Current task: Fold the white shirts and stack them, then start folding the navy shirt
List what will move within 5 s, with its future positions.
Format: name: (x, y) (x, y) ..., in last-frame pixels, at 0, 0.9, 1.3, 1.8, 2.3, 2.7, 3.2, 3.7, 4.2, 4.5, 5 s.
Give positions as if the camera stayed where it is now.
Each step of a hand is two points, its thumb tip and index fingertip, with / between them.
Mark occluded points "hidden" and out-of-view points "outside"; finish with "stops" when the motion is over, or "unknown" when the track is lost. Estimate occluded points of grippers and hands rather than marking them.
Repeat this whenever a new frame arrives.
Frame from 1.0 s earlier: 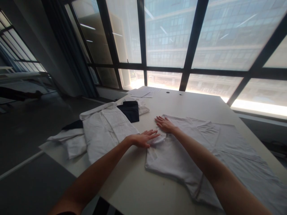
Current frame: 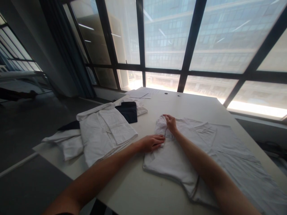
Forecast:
left hand: (162, 146)/(167, 144) (162, 153)/(168, 149) (162, 153)/(168, 149) (162, 152)/(168, 150) (161, 144)/(165, 139) (161, 144)/(165, 142) (162, 149)/(168, 149) (162, 146)/(165, 147) (163, 149)/(165, 149) (161, 142)/(165, 142) (160, 145)/(165, 139)
right hand: (165, 116)/(162, 115) (165, 116)/(160, 117) (164, 117)/(153, 123) (168, 114)/(161, 114) (155, 127)/(152, 123) (156, 128)/(154, 125) (162, 123)/(161, 118) (156, 124)/(155, 128) (161, 118)/(159, 122) (159, 120)/(156, 123) (159, 118)/(156, 123)

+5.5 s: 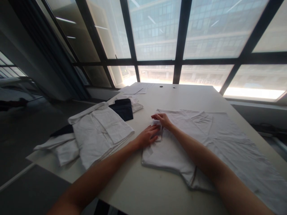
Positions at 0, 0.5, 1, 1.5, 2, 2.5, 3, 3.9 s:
white shirt: (201, 138) (201, 138) (201, 138) (201, 138) (201, 138) (201, 138) (201, 139) (198, 144)
left hand: (157, 137)/(162, 130) (159, 139)/(163, 132) (161, 142)/(166, 139) (161, 143)/(165, 135) (160, 139)/(163, 133) (160, 139)/(163, 133) (161, 146)/(167, 138) (150, 171)/(162, 158)
right hand: (154, 114)/(152, 117) (154, 113)/(153, 118) (154, 115)/(151, 118) (153, 113)/(152, 117) (154, 114)/(152, 118) (153, 115)/(152, 119) (152, 115)/(152, 120) (262, 185)/(250, 168)

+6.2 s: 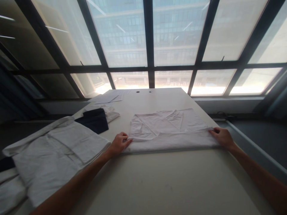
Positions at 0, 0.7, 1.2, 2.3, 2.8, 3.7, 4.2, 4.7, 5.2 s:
left hand: (133, 139)/(129, 144) (135, 136)/(138, 131) (166, 144)/(170, 135) (148, 145)/(153, 136) (138, 141)/(141, 131) (133, 156)/(136, 154) (128, 154)/(131, 155) (126, 154)/(129, 156) (122, 158)/(126, 159)
right hand: (209, 130)/(212, 133) (200, 130)/(198, 125) (166, 141)/(167, 130) (204, 133)/(208, 128) (201, 133)/(199, 126) (198, 146)/(199, 147) (212, 150)/(208, 149) (212, 149)/(209, 149) (211, 155)/(210, 155)

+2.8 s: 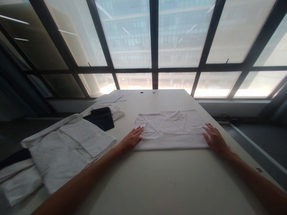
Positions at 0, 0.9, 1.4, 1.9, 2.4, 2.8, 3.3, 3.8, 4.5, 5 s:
left hand: (143, 139)/(145, 130) (137, 153)/(141, 151) (133, 151)/(136, 152) (131, 151)/(134, 152) (127, 154)/(131, 155) (139, 136)/(137, 141) (139, 137)/(141, 128) (140, 137)/(140, 130) (140, 138)/(141, 130) (140, 123)/(140, 118)
right hand: (204, 133)/(202, 127) (201, 146)/(202, 147) (215, 150)/(211, 149) (215, 149)/(212, 150) (214, 155)/(213, 155) (204, 138)/(201, 135) (200, 136)/(198, 129) (208, 134)/(210, 130) (198, 137)/(196, 131) (203, 125)/(202, 121)

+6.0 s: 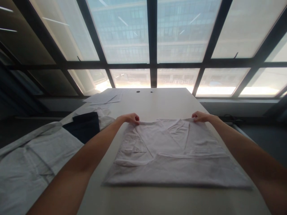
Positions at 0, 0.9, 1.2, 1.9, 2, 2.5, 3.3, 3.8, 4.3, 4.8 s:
white shirt: (171, 148) (172, 151) (171, 152) (172, 152) (172, 152) (170, 152) (171, 153) stops
left hand: (139, 124)/(137, 124) (135, 128)/(135, 128) (134, 138)/(135, 138) (131, 141)/(135, 140) (131, 141)/(136, 141) (131, 141)/(134, 141) (131, 140)/(132, 141) (135, 142)/(137, 143) (134, 143)/(137, 145) (164, 152)/(166, 140)
right hand: (193, 121)/(193, 120) (208, 124)/(206, 125) (211, 135)/(208, 136) (217, 141)/(213, 143) (216, 140)/(209, 140) (175, 138)/(175, 130) (183, 137)/(180, 132) (170, 145)/(167, 147) (170, 146)/(168, 149) (171, 146)/(166, 147)

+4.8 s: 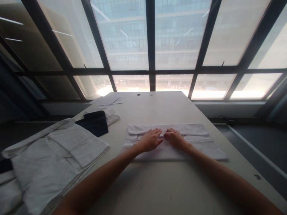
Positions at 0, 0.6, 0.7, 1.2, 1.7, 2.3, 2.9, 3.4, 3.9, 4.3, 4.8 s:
left hand: (162, 140)/(163, 131) (163, 140)/(166, 137) (163, 140)/(166, 137) (156, 132)/(156, 128) (143, 127)/(142, 125) (156, 136)/(158, 131) (156, 136)/(158, 131) (149, 129)/(147, 124) (137, 124)/(136, 121) (150, 139)/(149, 132) (135, 128)/(136, 125)
right hand: (168, 136)/(163, 137) (181, 130)/(181, 125) (187, 130)/(187, 125) (196, 129)/(196, 125) (196, 130)/(197, 126) (170, 124)/(170, 119) (178, 126)/(179, 122) (192, 125)/(193, 122) stops

